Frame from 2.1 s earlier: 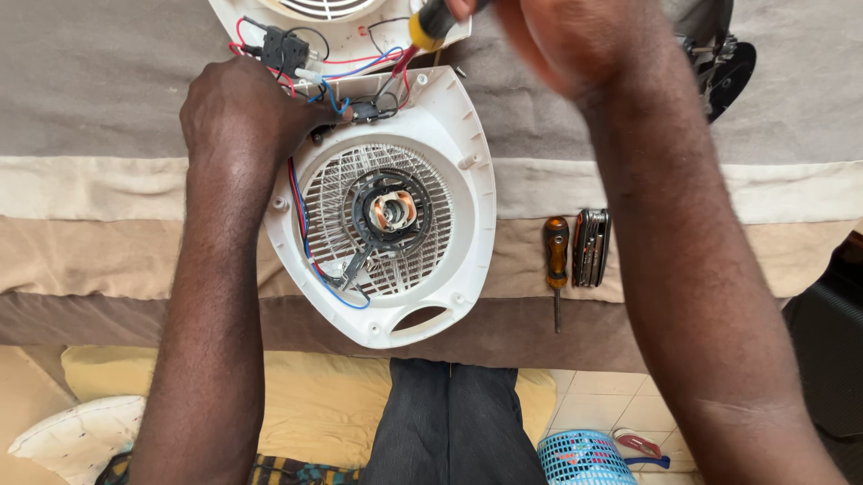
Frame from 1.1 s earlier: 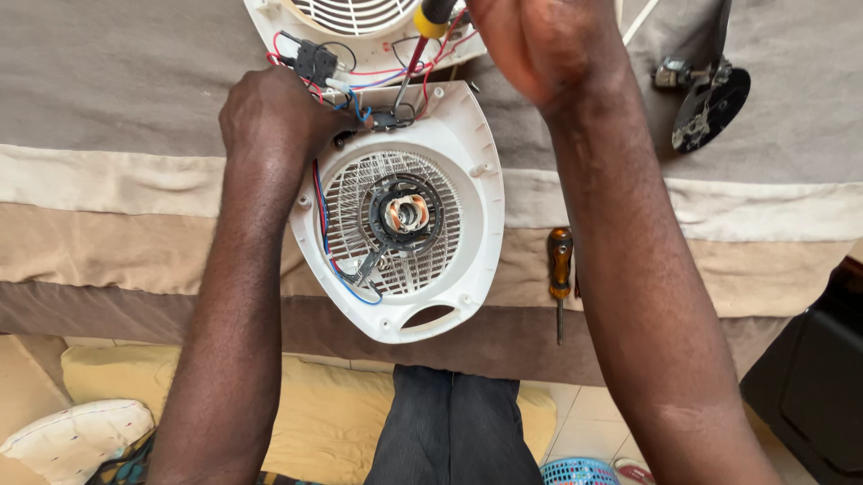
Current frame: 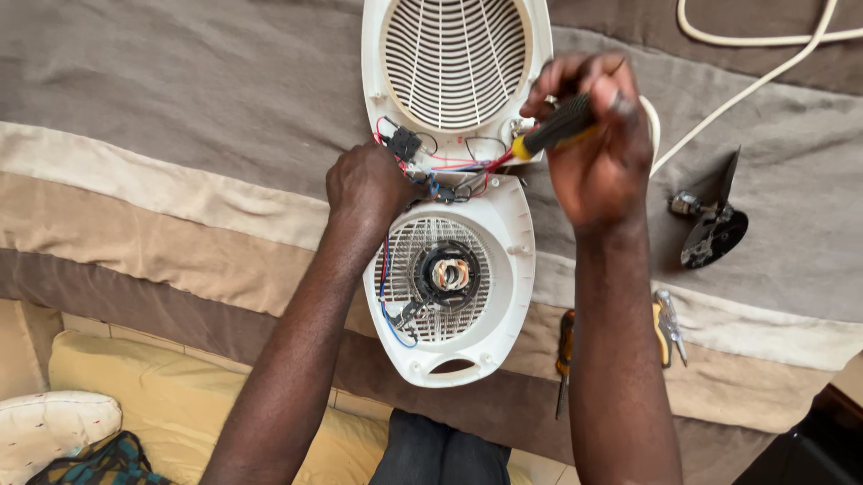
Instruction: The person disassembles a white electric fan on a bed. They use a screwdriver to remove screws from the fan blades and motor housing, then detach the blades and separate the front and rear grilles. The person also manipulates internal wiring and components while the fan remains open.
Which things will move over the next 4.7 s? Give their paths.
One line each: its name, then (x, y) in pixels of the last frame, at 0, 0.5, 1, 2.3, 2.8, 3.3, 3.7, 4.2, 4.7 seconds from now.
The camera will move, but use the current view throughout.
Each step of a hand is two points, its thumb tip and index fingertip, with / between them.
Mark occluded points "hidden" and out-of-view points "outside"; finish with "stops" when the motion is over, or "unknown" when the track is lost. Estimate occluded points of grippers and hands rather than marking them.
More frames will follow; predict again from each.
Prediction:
yellow and black screwdriver with red shaft: (530, 143) (537, 148) (547, 148) (544, 174) (535, 184) (541, 169) (540, 177) (540, 172) (540, 170)
left hand: (427, 196)/(387, 178) (435, 190)/(396, 170) (443, 188)/(404, 170) (454, 177)/(421, 154) (457, 180)/(425, 157) (460, 177)/(427, 156) stops
right hand: (628, 87)/(589, 109) (627, 115)/(592, 120) (613, 108)/(598, 112) (567, 153)/(576, 143) (556, 151)/(561, 138) (542, 165)/(559, 146) (554, 155)/(557, 143) (548, 166)/(563, 156) (553, 163)/(545, 128)

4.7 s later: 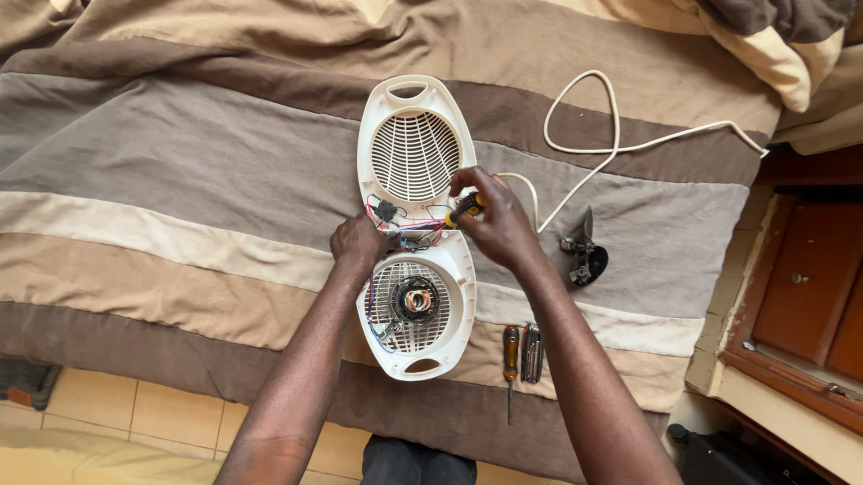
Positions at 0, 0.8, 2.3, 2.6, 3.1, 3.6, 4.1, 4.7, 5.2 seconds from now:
yellow and black screwdriver with red shaft: (454, 216) (452, 222) (422, 310) (426, 310) (432, 301) (462, 245) (461, 230) (443, 221) (446, 222)
right hand: (461, 210)/(454, 193) (452, 209)/(457, 202) (423, 253)/(430, 243) (424, 255)/(425, 247) (437, 249)/(437, 244) (487, 227)/(491, 231) (471, 221)/(473, 216) (451, 217)/(457, 207) (453, 216)/(460, 208)

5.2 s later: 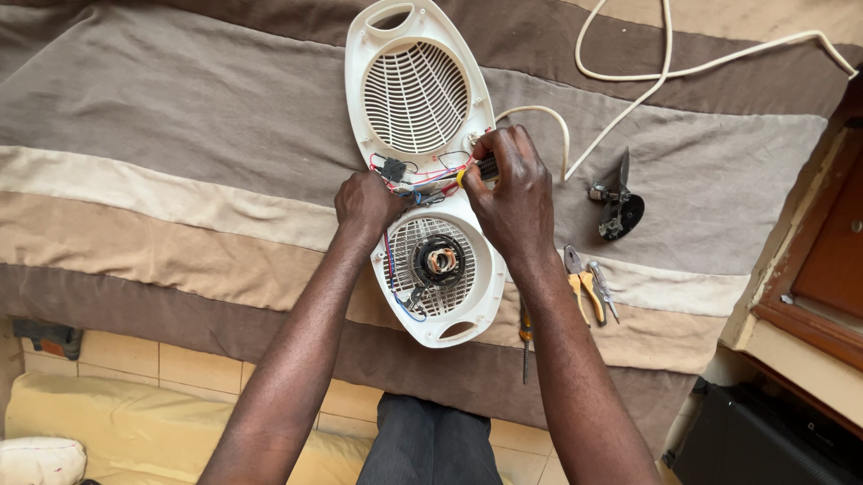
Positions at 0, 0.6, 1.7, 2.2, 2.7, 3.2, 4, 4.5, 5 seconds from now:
yellow and black screwdriver with red shaft: (465, 174) (582, 171) (592, 165) (562, 156) (574, 157) (551, 162) (552, 162) (605, 181) (534, 244)
right hand: (474, 166)/(483, 157) (487, 168)/(497, 159) (489, 168)/(502, 154) (467, 152)/(484, 136) (464, 168)/(472, 150) (447, 166)/(460, 153) (461, 169)/(473, 145) (532, 181)/(537, 179) (503, 251)/(512, 248)

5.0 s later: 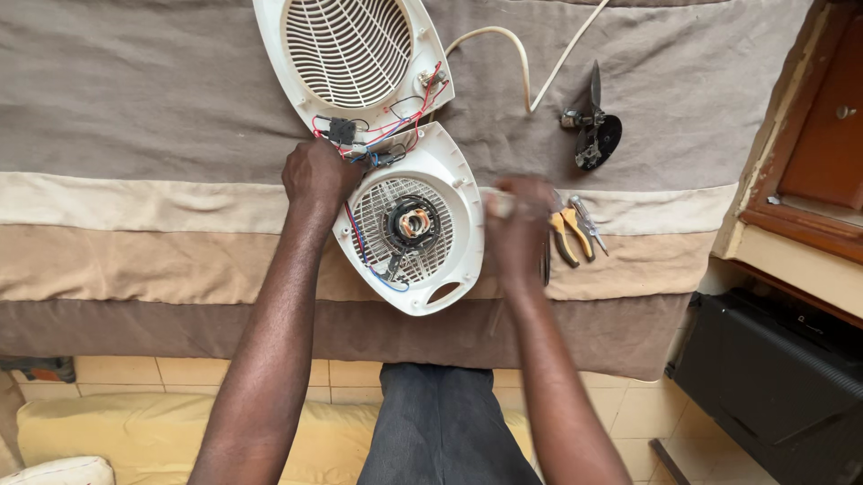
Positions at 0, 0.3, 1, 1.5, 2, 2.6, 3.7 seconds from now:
yellow and black screwdriver with red shaft: (499, 206) (486, 227) (486, 227) (486, 227) (490, 209) (532, 225) (369, 119)
small silver screw: hidden hidden (430, 159) (500, 142) (501, 138) (501, 138) hidden
left hand: (373, 165)/(339, 162) (373, 170)/(341, 167) (373, 174)/(340, 172) (372, 172)/(341, 168) (380, 172)/(341, 165) (381, 172)/(344, 170) (387, 176)/(342, 174)
right hand: (479, 199)/(489, 193) (386, 172)/(394, 166) (430, 157)/(427, 156) (505, 153)/(503, 147) (486, 228)/(490, 222) (525, 242)/(571, 196) (431, 126)/(470, 96)

